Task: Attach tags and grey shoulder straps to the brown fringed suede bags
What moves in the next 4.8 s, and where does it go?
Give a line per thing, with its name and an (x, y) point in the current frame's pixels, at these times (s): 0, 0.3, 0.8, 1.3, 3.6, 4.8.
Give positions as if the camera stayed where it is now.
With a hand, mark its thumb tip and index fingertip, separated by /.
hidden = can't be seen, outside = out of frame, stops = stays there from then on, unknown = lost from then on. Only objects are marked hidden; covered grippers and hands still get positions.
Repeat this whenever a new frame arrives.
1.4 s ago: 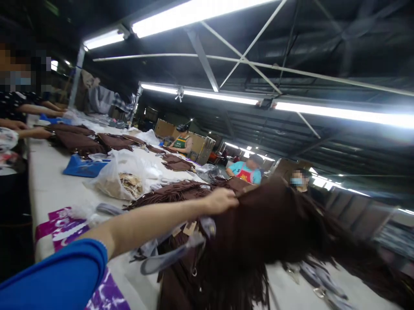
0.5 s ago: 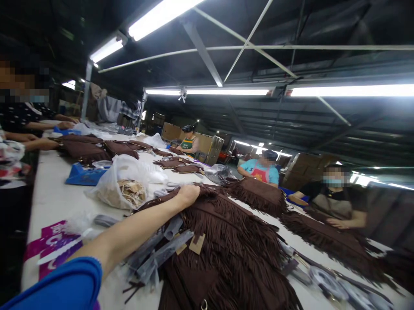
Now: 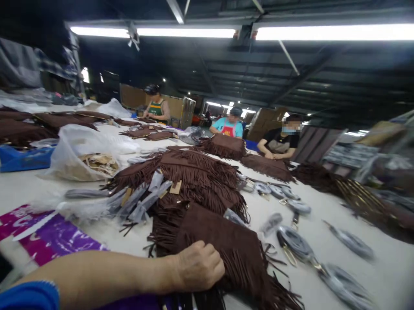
brown fringed suede bag: (217, 245) (214, 252) (208, 265) (239, 235) hidden hidden

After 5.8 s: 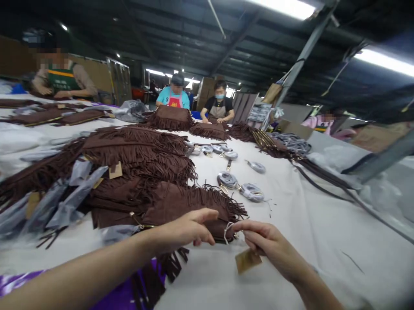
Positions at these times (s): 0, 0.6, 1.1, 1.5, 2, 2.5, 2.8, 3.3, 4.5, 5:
brown paper hang tag: (248, 260) (277, 286) (285, 280) (286, 292) (262, 252) (248, 238) (247, 237) (246, 237) (244, 238) (247, 235)
left hand: (205, 244)/(219, 220) (246, 254)/(245, 263) (240, 236)/(237, 232) (244, 233)/(245, 232) (233, 206)/(233, 199) (230, 205)/(231, 197) (230, 205)/(231, 197) (231, 207)/(232, 200) (235, 223)/(240, 214) (232, 204)/(238, 191)
right hand: (241, 231)/(231, 231) (261, 256)/(250, 238) (270, 237)/(262, 242) (264, 261)/(265, 277) (248, 218)/(244, 224) (238, 209)/(240, 219) (237, 208)/(239, 218) (234, 211)/(239, 223) (235, 217)/(241, 231) (241, 212)/(239, 219)

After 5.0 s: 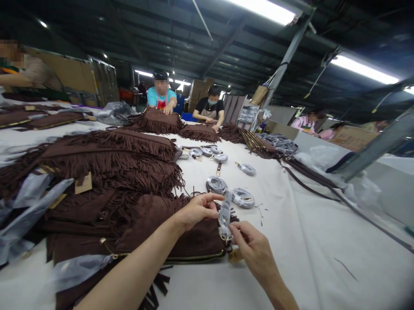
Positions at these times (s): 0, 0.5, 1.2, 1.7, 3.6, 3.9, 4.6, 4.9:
brown paper hang tag: (237, 254) (237, 254) (236, 254) (231, 244) hidden hidden hidden hidden
left hand: (219, 218)/(226, 201) (223, 225)/(223, 220) (223, 230)/(221, 229) (219, 220)/(223, 219) outside outside outside outside
right hand: (230, 227)/(228, 233) (224, 221)/(226, 231) (228, 220)/(231, 231) (234, 237)/(235, 234) unknown

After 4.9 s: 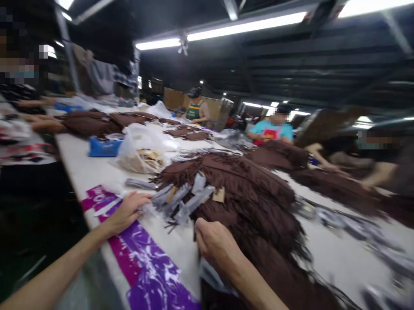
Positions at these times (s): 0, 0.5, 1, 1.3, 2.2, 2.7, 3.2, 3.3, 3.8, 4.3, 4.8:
brown fringed suede bag: (275, 280) (275, 280) (275, 280) (275, 280) outside outside outside outside outside outside outside
left hand: (145, 211)/(152, 207) (190, 256)/(211, 226) outside outside (278, 276)/(276, 284) outside outside outside outside outside outside

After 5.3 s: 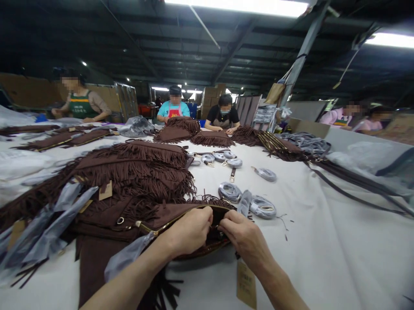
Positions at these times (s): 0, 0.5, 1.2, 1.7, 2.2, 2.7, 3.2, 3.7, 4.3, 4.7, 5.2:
brown fringed suede bag: (191, 224) (188, 228) (199, 233) (188, 229) (190, 231) (185, 232) stops
coiled grey shoulder strap: (230, 192) (230, 192) (224, 187) (198, 185) (209, 191) (207, 198) (211, 206) (214, 214) (207, 212) stops
thin clear plastic loop fastener: (215, 226) (216, 215) (213, 226) (213, 223) (219, 214) (219, 215) (219, 217) (224, 216) (220, 218) stops
left hand: (207, 222)/(210, 228) (214, 220)/(215, 225) (220, 196)/(230, 193) (199, 191)/(206, 190) (211, 206)/(216, 205) (211, 216)/(217, 216) (215, 213)/(212, 221) (214, 206)/(215, 212) (216, 219)/(217, 223) (215, 221)/(217, 226) (216, 222)/(216, 228)
right hand: (220, 223)/(222, 235) (217, 224)/(211, 231) (217, 233)/(218, 240) (216, 227)/(218, 236) (220, 218)/(222, 228) (218, 218)/(221, 229) (217, 219)/(219, 226) (230, 215)/(231, 220) (224, 218)/(223, 219) (221, 220)/(222, 221) (219, 221)/(218, 230)

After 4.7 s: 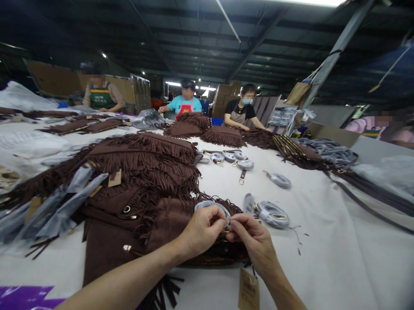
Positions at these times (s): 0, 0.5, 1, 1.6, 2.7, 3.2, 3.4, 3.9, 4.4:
brown fringed suede bag: (188, 228) (188, 228) (188, 228) (198, 238) (192, 235) (198, 230) (199, 233) (196, 239) (192, 236)
coiled grey shoulder strap: (213, 212) (212, 210) (217, 215) (240, 217) hidden hidden hidden hidden hidden
left hand: (223, 223)/(225, 228) (224, 224)/(224, 231) (204, 213)/(206, 207) (192, 252)/(201, 225) (153, 258)/(168, 253) (193, 261)/(203, 266) (179, 256)/(197, 257) (134, 268)/(127, 277) (145, 246)/(135, 262)
right hand: (231, 223)/(230, 223) (227, 224)/(226, 233) (246, 214)/(243, 219) (253, 222)/(251, 217) (215, 252)/(210, 254) (257, 248)/(239, 238) (258, 244)/(246, 241) (191, 282)/(180, 268) (130, 295)/(140, 284)

